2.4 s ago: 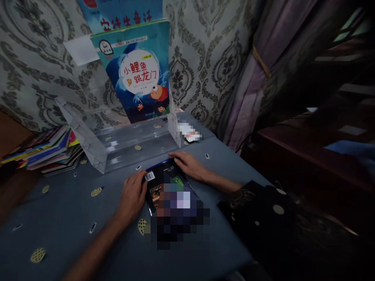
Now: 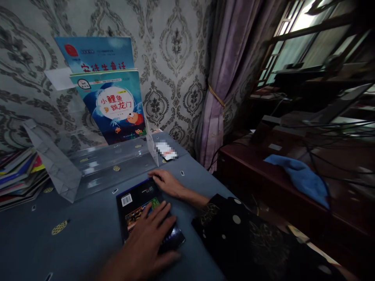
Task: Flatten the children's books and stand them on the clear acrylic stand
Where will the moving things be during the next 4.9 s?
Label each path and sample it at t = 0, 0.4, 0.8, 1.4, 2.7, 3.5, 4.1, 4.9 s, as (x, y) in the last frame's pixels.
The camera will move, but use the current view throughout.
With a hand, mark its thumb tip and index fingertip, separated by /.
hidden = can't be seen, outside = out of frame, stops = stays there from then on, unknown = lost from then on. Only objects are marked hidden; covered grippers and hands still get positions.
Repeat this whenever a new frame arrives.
dark blue military sports book: (146, 216) (147, 216) (146, 211) (145, 214) (146, 215) (159, 196) stops
left hand: (175, 250)/(177, 217) (171, 250)/(179, 220) (169, 243)/(177, 217) (177, 245)/(177, 218) (137, 223)/(137, 202) (154, 194)/(149, 183) (162, 181)/(162, 173) (173, 190)/(175, 180)
right hand: (153, 177)/(147, 175) (153, 178)/(146, 175) (153, 179)/(146, 176) (157, 184)/(147, 182) (165, 203)/(155, 200) (174, 189)/(167, 188) (173, 191)/(167, 190) (177, 175)/(174, 165)

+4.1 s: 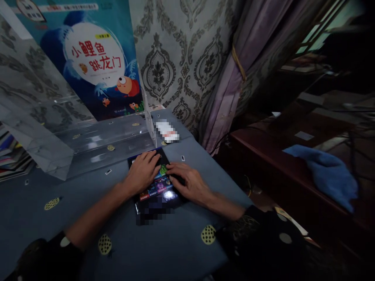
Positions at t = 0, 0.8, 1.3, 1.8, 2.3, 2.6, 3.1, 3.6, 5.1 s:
dark blue military sports book: (154, 180) (153, 180) (156, 184) (154, 177) (156, 179) (155, 179) (154, 182) (154, 183) (118, 195)
left hand: (160, 165)/(161, 156) (171, 176)/(174, 164) (179, 216)/(189, 205) (181, 207)/(188, 196) (130, 169)/(136, 162) (122, 168)/(131, 159) (123, 168)/(132, 160) (123, 168)/(132, 160) (140, 170)/(146, 164)
right hand: (171, 177)/(164, 175) (177, 161)/(175, 149) (175, 165)/(169, 159) (170, 170)/(163, 164) (155, 176)/(148, 170) (133, 183)/(126, 175) (145, 227)/(132, 219) (175, 224)/(159, 214) (125, 269)/(110, 247)

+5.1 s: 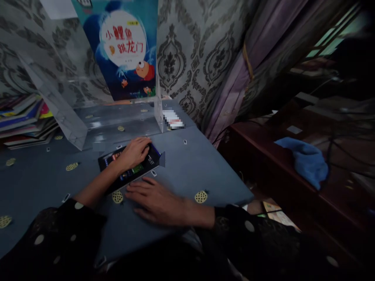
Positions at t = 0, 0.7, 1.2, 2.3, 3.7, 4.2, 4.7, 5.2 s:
dark blue military sports book: (130, 164) (129, 164) (128, 165) (130, 165) hidden (148, 167) stops
left hand: (148, 148)/(153, 145) (161, 169)/(170, 165) (122, 165)/(131, 157) (115, 155)/(119, 152) (118, 141)/(118, 160) (131, 159)/(134, 151) (134, 154)/(136, 149) (153, 149)/(158, 145)
right hand: (135, 214)/(124, 199) (152, 196)/(140, 192) (157, 175)/(149, 173) (129, 201)/(120, 198) unknown

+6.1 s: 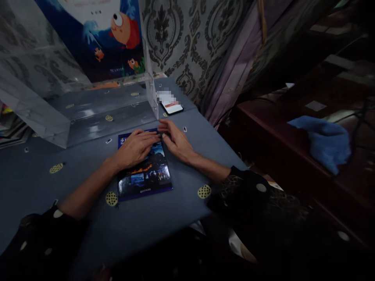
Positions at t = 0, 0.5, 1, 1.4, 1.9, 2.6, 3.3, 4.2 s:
dark blue military sports book: (142, 163) (142, 163) (144, 162) (142, 161) (142, 164) (112, 163) (111, 162) (131, 164)
left hand: (152, 144)/(163, 141) (158, 202)/(175, 198) (117, 140)/(126, 133) (118, 144)/(128, 136) (128, 145)/(132, 139) (145, 162)/(141, 150) (138, 158)/(139, 150) (147, 191)/(144, 174)
right hand: (163, 135)/(156, 121) (162, 137)/(153, 130) (133, 155)/(125, 149) (122, 213)/(110, 203) (150, 141)/(148, 133) (152, 146)/(143, 142) (152, 146)/(143, 144) (148, 146)/(142, 139)

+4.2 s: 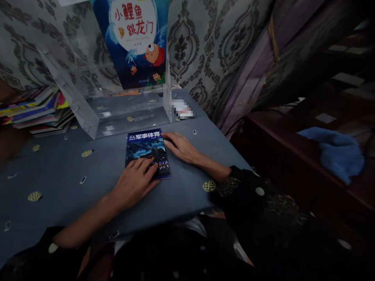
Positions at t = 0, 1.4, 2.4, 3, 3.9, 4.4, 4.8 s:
dark blue military sports book: (147, 155) (148, 152) (134, 77) (147, 63) (146, 76) stops
right hand: (163, 142)/(158, 136) (155, 141)/(158, 124) (165, 88)/(158, 72) (169, 69)/(163, 61) (172, 74)/(166, 64) (172, 74)/(167, 63) (172, 75)/(165, 66)

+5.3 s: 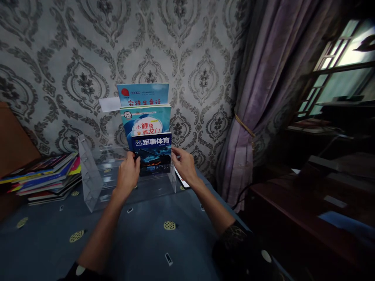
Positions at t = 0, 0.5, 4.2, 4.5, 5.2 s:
black and magenta book: (39, 164) (39, 164) (33, 170) (32, 175) (31, 276)
left hand: (138, 158)/(137, 158) (142, 156)/(137, 153) (24, 185)/(34, 174) (31, 186)/(40, 174) (37, 254)/(50, 231)

